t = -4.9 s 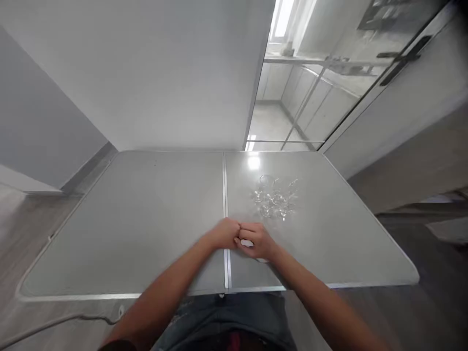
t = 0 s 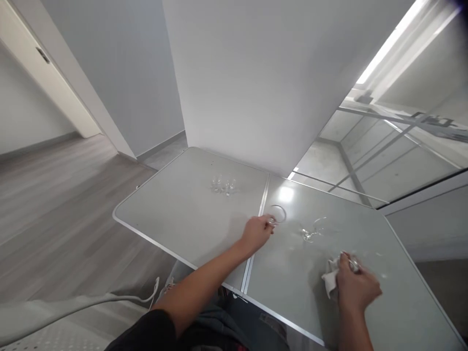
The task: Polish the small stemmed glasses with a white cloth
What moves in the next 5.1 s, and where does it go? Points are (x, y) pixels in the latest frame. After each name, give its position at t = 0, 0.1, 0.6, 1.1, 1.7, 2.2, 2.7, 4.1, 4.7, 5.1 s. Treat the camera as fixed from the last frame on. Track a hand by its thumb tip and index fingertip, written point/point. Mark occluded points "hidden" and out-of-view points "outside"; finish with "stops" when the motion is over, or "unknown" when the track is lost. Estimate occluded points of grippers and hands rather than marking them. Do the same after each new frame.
white cloth: (331, 280) (319, 291) (231, 226) (228, 226) (309, 265) (278, 237) (254, 215) (255, 226) (267, 232) (266, 231)
small stemmed glass: (276, 215) (243, 206) (215, 191) stops
small stemmed glass: (350, 261) (338, 269) (229, 204) (227, 199) stops
small stemmed glass: (313, 231) (313, 231) (313, 231) (313, 231) (313, 231) (278, 212) (248, 196) (246, 192) stops
left hand: (270, 226)/(276, 223) (241, 215)/(247, 214) (216, 198)/(217, 203) (216, 200)/(214, 196) (227, 235)/(217, 238) (227, 234)/(217, 237) (227, 234)/(218, 237) (252, 205)/(244, 207) (255, 223)/(250, 210) (248, 223)/(245, 217)
right hand: (343, 256)/(347, 260) (327, 258)/(329, 257) (229, 205)/(230, 206) (227, 207)/(230, 205) (302, 239)/(318, 238) unknown

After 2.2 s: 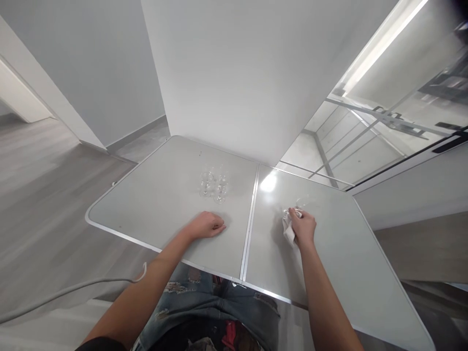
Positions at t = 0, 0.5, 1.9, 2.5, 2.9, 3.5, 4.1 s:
white cloth: (271, 224) (247, 206) (252, 217) (264, 222) (263, 221) (251, 228) (257, 230)
small stemmed glass: (270, 201) (241, 188) (239, 184) stops
left hand: (223, 227)/(213, 231) (223, 226)/(214, 231) (249, 197)/(240, 200) (254, 215)/(245, 201) (247, 215)/(242, 209) (237, 227)/(236, 220) (258, 237)/(261, 230)

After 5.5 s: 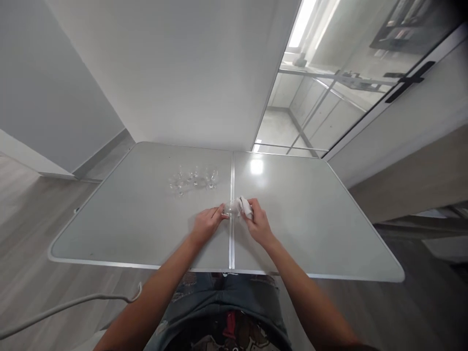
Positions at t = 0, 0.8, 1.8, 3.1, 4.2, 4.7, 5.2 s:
white cloth: (246, 208) hidden (253, 195) (258, 201) (258, 223) (263, 214) (261, 219)
small stemmed glass: (234, 211) (237, 215) (245, 198) (244, 206) (249, 221) stops
left hand: (225, 216)/(225, 206) (226, 220)/(231, 212) (239, 203)/(240, 204) (239, 208)/(242, 206) (240, 222)/(245, 218) (241, 218)/(243, 224) (240, 220)/(245, 218)

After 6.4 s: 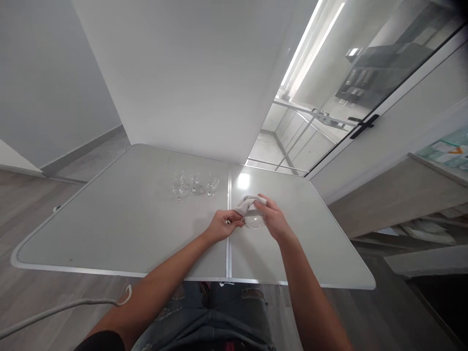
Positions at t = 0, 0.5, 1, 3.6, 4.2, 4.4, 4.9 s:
white cloth: (248, 205) (243, 211) (230, 235) (204, 233) (229, 225) (238, 223) (248, 225)
small stemmed glass: (250, 219) (238, 199) (224, 220) (169, 225) (212, 220) (223, 215) (237, 212)
left hand: (245, 223)/(242, 223) (237, 210)/(238, 198) (228, 219)/(229, 208) (145, 240)/(151, 214) (212, 230)/(198, 208) (225, 220)/(212, 200) (242, 217)/(230, 199)
right hand: (255, 203)/(253, 205) (237, 216)/(236, 210) (231, 228)/(228, 223) (211, 232)/(212, 217) (237, 227)/(234, 221) (246, 225)/(242, 220) (253, 224)/(249, 219)

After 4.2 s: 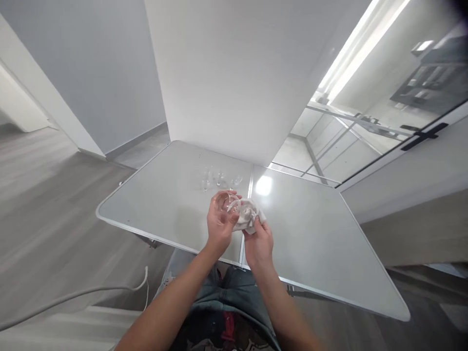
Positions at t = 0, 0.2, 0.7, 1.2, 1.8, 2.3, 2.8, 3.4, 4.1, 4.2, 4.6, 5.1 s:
white cloth: (249, 214) (257, 215) (265, 219) (266, 225) (265, 226) (265, 229) (268, 222) (287, 215) (279, 223) (278, 222) (282, 226) (269, 246)
small stemmed glass: (235, 206) (249, 204) (264, 204) (263, 209) (265, 208) (266, 206) (260, 200) (284, 209) (276, 222) (276, 222) (275, 223) (283, 220)
left hand: (236, 211)/(226, 193) (247, 206)/(237, 190) (261, 208)/(252, 192) (258, 215)/(256, 212) (259, 215)/(258, 213) (261, 215)/(259, 213) (262, 215)/(259, 215) (267, 219)/(264, 227) (258, 225)/(253, 232) (257, 224)/(254, 232) (252, 223)/(255, 226) (264, 224)/(271, 225)
right hand: (256, 217)/(253, 212) (264, 217)/(261, 213) (271, 218)/(267, 214) (272, 222)/(266, 220) (270, 225)/(266, 221) (271, 223)/(266, 220) (264, 236)/(264, 225) (289, 218)/(284, 210) (280, 234)/(282, 229) (279, 234)/(281, 231) (293, 217)/(288, 217) (263, 225)/(262, 219)

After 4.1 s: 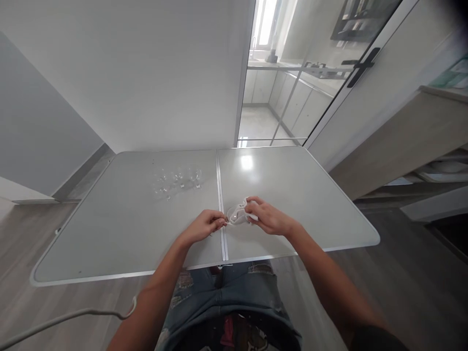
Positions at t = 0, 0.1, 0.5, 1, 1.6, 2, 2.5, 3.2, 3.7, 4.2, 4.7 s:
white cloth: (245, 211) (245, 210) (251, 211) (244, 236) (262, 188) (258, 184) (266, 202) (236, 196) (231, 212) (240, 209) (232, 218)
small stemmed glass: (238, 214) (238, 214) (241, 213) (246, 208) (259, 172) (253, 171) (248, 170) stops
small stemmed glass: (196, 177) (196, 177) (196, 177) (196, 177) (196, 177) (196, 177) (197, 178) (225, 200) (228, 212) (232, 209) (228, 218)
left hand: (226, 220)/(226, 228) (226, 220)/(226, 228) (224, 218)/(229, 220) (235, 215)/(242, 212) (211, 203)/(212, 201) (206, 203)/(207, 201) (202, 185)/(193, 181) (218, 208)/(216, 200) (222, 217)/(225, 212) (221, 216)/(225, 208) (222, 221)/(225, 221)
right hand: (248, 223)/(249, 217) (248, 222)/(250, 218) (258, 198)/(256, 199) (233, 217)/(233, 210) (257, 173)/(259, 173) (252, 173)/(255, 171) (267, 198)/(267, 195) (233, 203)/(239, 199) (241, 219)/(225, 199) (243, 205)/(237, 197) (244, 230)/(247, 233)

